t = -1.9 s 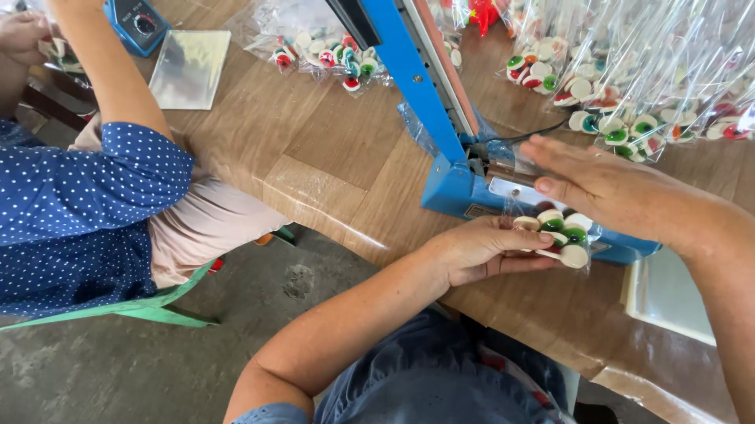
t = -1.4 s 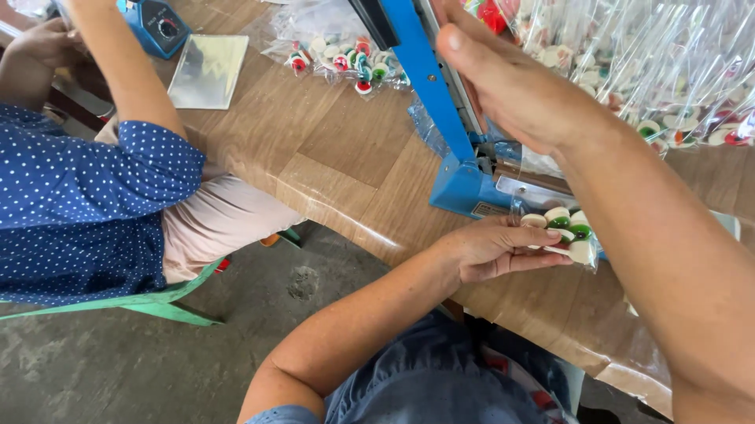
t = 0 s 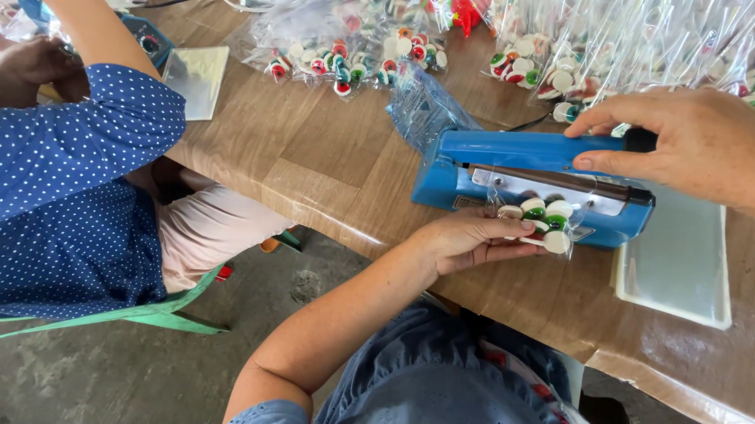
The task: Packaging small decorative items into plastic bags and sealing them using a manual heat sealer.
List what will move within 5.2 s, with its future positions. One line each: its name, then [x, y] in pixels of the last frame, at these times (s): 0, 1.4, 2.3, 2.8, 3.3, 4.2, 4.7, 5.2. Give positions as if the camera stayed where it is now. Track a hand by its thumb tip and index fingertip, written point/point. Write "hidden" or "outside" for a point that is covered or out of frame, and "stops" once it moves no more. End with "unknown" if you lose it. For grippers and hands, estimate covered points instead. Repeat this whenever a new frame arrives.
clear bag of toy-eye candies: [537, 214] [537, 212] [535, 212] [535, 212] [535, 212] [540, 201] [541, 200] [535, 185]
blue heat sealer lever arm with black handle: [549, 151] [537, 160] [547, 177] [546, 182] [531, 172] [529, 171] [546, 170] [582, 142]
left hand: [531, 228]/[540, 224] [537, 230]/[544, 226] [525, 155]/[545, 129] [561, 125]/[563, 98] [505, 220]/[513, 233] [526, 218]/[539, 224] [521, 224]/[536, 222] [424, 197]/[431, 179]
right hand: [586, 164]/[575, 133] [582, 177]/[567, 150] [579, 188]/[584, 167] [577, 190]/[592, 165] [575, 178]/[589, 155] [574, 180]/[589, 161] [600, 199]/[594, 155] [653, 134]/[633, 103]

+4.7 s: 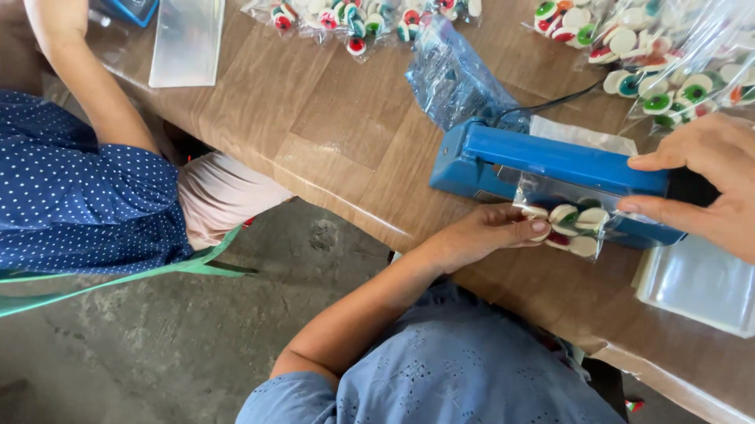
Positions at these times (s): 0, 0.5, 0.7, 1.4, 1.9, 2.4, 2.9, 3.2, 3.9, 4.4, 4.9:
clear bag of toy-eye candies: [566, 210] [560, 207] [560, 207] [568, 197] [566, 202] [559, 203] [565, 201] [564, 202] [569, 203] [571, 202] [585, 212]
blue heat sealer lever arm with black handle: [578, 165] [628, 112] [544, 46] [370, 41] stops
left hand: [540, 228]/[557, 223] [437, 207]/[445, 185] [458, 183]/[454, 106] [465, 176]/[480, 134] [454, 181]/[435, 155] [508, 232]/[525, 218] [549, 227]/[562, 225] [555, 234]/[568, 231] [552, 234]/[565, 234] [551, 234]/[568, 234] [569, 247]/[588, 214]
right hand: [634, 207]/[637, 156] [717, 109]/[702, 65] [600, 67]/outside [490, 217]/[529, 152] [545, 228]/[606, 161] [592, 187]/[598, 128] [643, 143]/[625, 120] [643, 135]/[632, 140] [647, 135]/[641, 141] [647, 134]/[642, 140] [731, 203]/[682, 147]

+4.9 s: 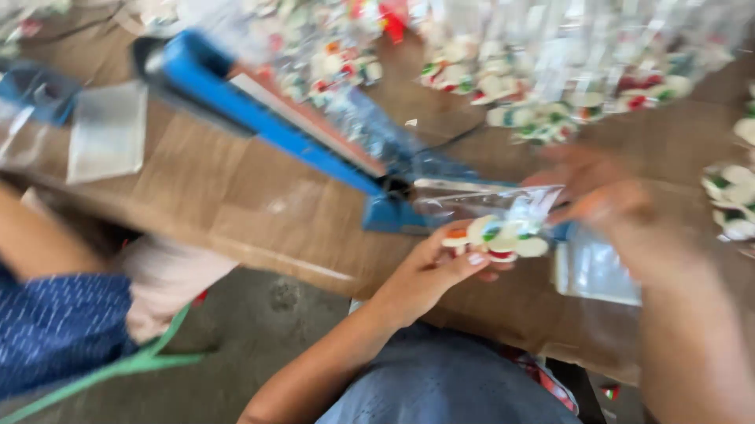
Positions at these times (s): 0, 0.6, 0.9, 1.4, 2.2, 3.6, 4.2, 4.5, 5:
clear bag of toy-eye candies: [495, 226] [679, 244] outside stops
clear bag of toy-eye candies: [545, 113] [545, 113] [545, 113] [545, 113] [552, 111] [607, 161] [607, 162] [604, 174] [598, 210]
left hand: [484, 259]/[493, 228] [546, 326]/[561, 288] [515, 282]/[539, 276] [503, 261]/[529, 280] [501, 284]/[533, 276] [590, 203]/[609, 158] [595, 213]/[611, 167] [602, 228]/[611, 172] [601, 221]/[631, 196]
right hand: [584, 201]/[548, 161] [748, 224]/[732, 214] outside outside [578, 81]/[580, 48] [634, 195]/[652, 153] [630, 231]/[666, 145] [621, 243]/[654, 164] [623, 222]/[625, 205]

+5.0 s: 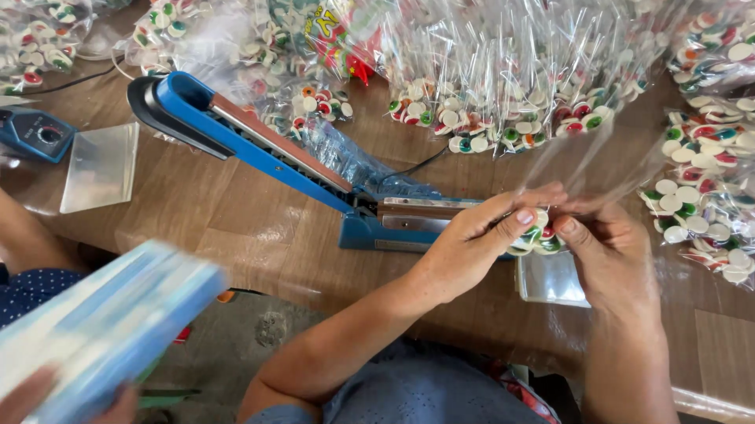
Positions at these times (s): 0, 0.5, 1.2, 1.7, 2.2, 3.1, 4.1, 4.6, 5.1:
clear bag of toy-eye candies: [545, 218] [538, 223] [495, 223] [478, 231] [475, 225] [439, 228] [437, 229] [438, 232] [440, 238]
blue heat sealer lever arm with black handle: [245, 141] [245, 141] [245, 141] [245, 141] [245, 141] [245, 141] [245, 141] [303, 116] [487, 194]
left hand: [532, 218]/[557, 197] [531, 221]/[537, 222] [513, 219]/[523, 180] [509, 238]/[519, 196] [496, 240]/[527, 213] [441, 253]/[451, 247] [436, 252]/[444, 246] [436, 252]/[448, 251] [437, 259]/[446, 254]
right hand: [561, 225]/[563, 210] [581, 201]/[571, 194] [541, 216]/[545, 163] [508, 236]/[518, 179] [522, 235]/[542, 183] [492, 154]/[496, 139] [390, 178]/[382, 153] [300, 131]/[282, 123] [534, 204]/[507, 173]

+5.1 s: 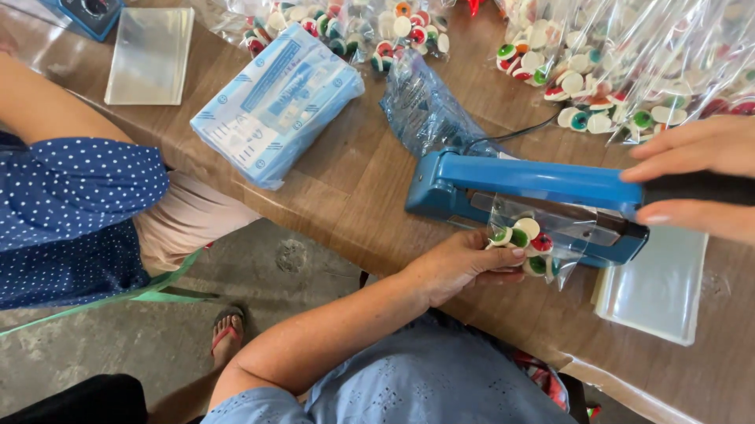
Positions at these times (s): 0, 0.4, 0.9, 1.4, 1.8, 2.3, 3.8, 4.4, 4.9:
blue heat sealer lever arm with black handle: [590, 186] [551, 192] [539, 194] [536, 197] [533, 199] [529, 199] [530, 198] [457, 137] [359, 55]
left hand: [521, 253]/[529, 248] [519, 255]/[526, 249] [516, 255]/[523, 246] [515, 257]/[523, 249] [514, 259]/[523, 253] [516, 255]/[521, 244] [500, 244]/[518, 243] [495, 253]/[517, 244] [493, 251]/[519, 252]
right hand: [654, 215]/[634, 170] [604, 219]/[593, 191] [590, 224]/[580, 197] [587, 227]/[587, 203] [588, 227]/[598, 205] [590, 224]/[608, 213] [588, 225]/[601, 210] unknown

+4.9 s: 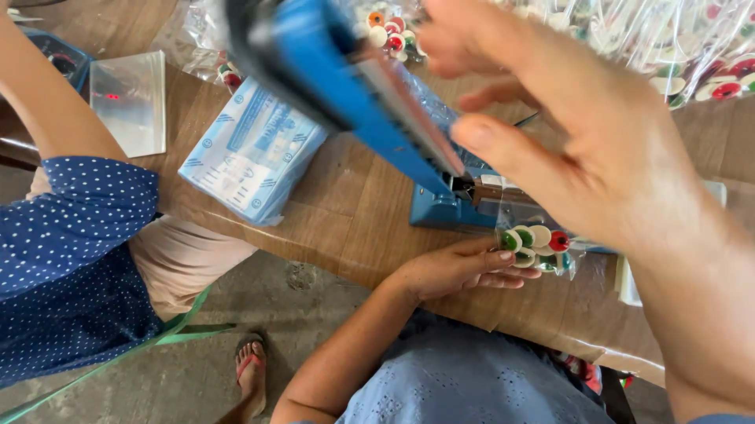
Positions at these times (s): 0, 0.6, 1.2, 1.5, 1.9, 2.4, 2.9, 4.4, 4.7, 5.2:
clear bag of toy-eye candies: [538, 238] [543, 222] [535, 227] [541, 224] [535, 226] [534, 229] [537, 227] [597, 251] [630, 286] outside
blue heat sealer lever arm with black handle: [348, 94] [334, 111] [334, 111] [334, 111] [334, 111] [334, 111] [334, 111] hidden hidden hidden
left hand: [511, 256]/[537, 251] [505, 257]/[525, 251] [508, 260]/[534, 244] [500, 258]/[520, 251] [512, 260]/[532, 248] [531, 261]/[541, 253] [540, 263]/[542, 249] [602, 315]/[597, 270] [650, 340]/[645, 314] [617, 301]/[634, 295]
right hand: [467, 126]/[440, 45] [478, 255]/[512, 183] [533, 249]/[569, 188] [489, 255]/[514, 188] [545, 249]/[578, 191] [611, 166]/[600, 105] [596, 162]/[595, 185] [614, 316]/[610, 261] [679, 315]/[667, 282] outside

